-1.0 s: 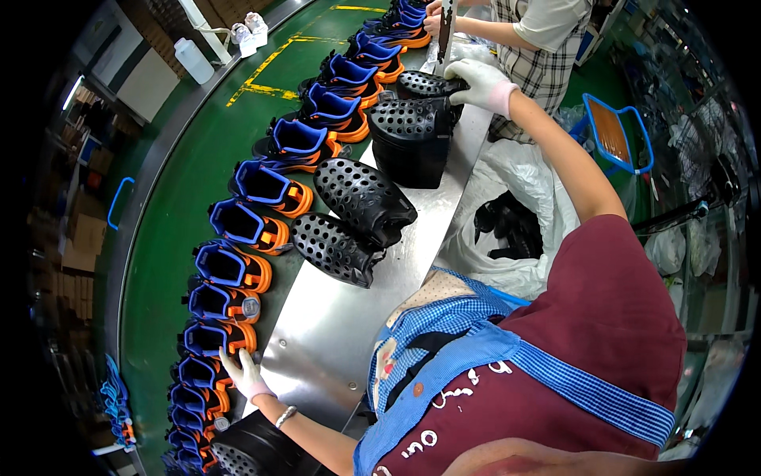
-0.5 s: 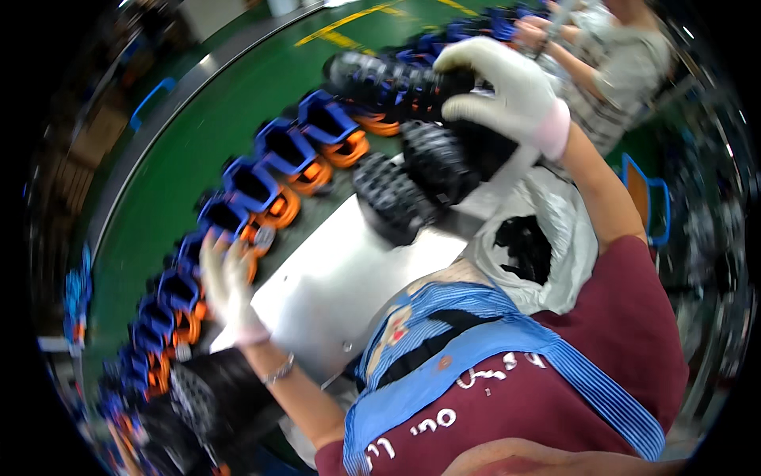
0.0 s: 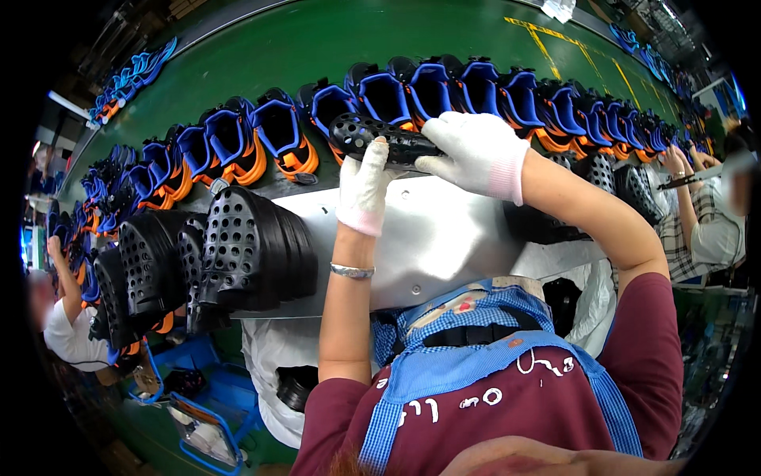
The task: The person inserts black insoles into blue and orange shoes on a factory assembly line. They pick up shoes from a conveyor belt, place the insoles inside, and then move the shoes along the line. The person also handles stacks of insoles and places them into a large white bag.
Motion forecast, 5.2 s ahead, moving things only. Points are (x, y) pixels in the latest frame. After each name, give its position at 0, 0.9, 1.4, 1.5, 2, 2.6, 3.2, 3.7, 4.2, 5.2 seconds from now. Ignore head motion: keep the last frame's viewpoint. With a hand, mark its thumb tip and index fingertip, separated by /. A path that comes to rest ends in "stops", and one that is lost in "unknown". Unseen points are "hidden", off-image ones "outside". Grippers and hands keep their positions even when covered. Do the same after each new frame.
black perforated shoe insert: (383, 139) (346, 121) hidden hidden hidden hidden hidden hidden hidden hidden
black perforated shoe insert: hidden hidden hidden hidden hidden (649, 186) (654, 201) (495, 162) (368, 126) hidden
blue, black and orange shoe: (331, 115) (335, 125) (326, 125) (329, 124) (306, 120) (174, 155) stops
blue, black and orange shoe: (521, 101) (521, 101) (521, 101) (521, 101) (521, 101) (521, 101) (521, 101) (521, 101) (521, 101) (336, 117)
left hand: (379, 139)/(389, 131) (373, 150)/(363, 157) (367, 152)/(360, 159) (370, 155)/(361, 158) (338, 144)/(321, 137) (364, 132)/(349, 120) (367, 145)/(340, 127) (470, 126)/(481, 114) (341, 110)/(354, 113) (374, 136)/(360, 149)
right hand: (422, 162)/(438, 144) (361, 109)/(389, 100) (332, 125)/(332, 124) (330, 124)/(330, 122) (408, 141)/(419, 134) (648, 224)/(655, 204) (662, 233)/(671, 217) (547, 203)/(550, 164) (397, 142)/(422, 128) (351, 115)/(351, 112)

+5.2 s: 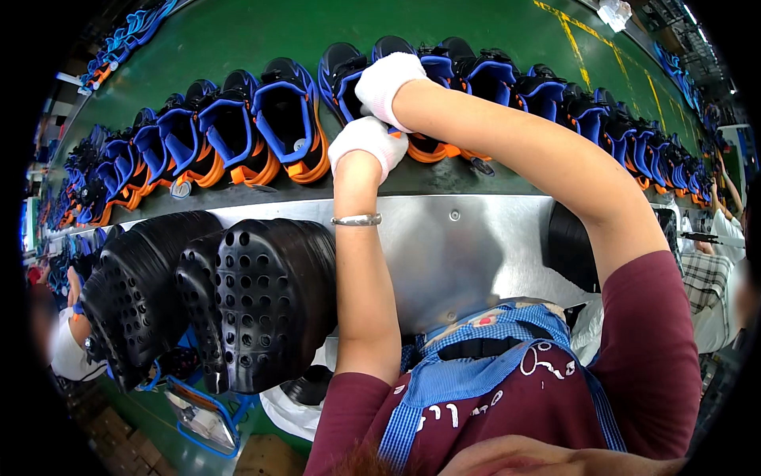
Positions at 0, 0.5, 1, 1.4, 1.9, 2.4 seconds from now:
black perforated shoe insert: hidden hidden (677, 235) (677, 235) (670, 237) (709, 242)
blue, black and orange shoe: (353, 99) (356, 94) (362, 101) (420, 127) stops
left hand: (403, 134)/(383, 147) (401, 134)/(385, 145) (365, 125)/(348, 132) (368, 132)/(347, 99) (416, 161)/(409, 135) (469, 175)/(453, 136)
right hand: (376, 107)/(375, 100) (374, 98)/(361, 90) (593, 145)/(596, 127) (671, 252)/(677, 245) (654, 251)/(666, 243) (690, 250)/(707, 238)

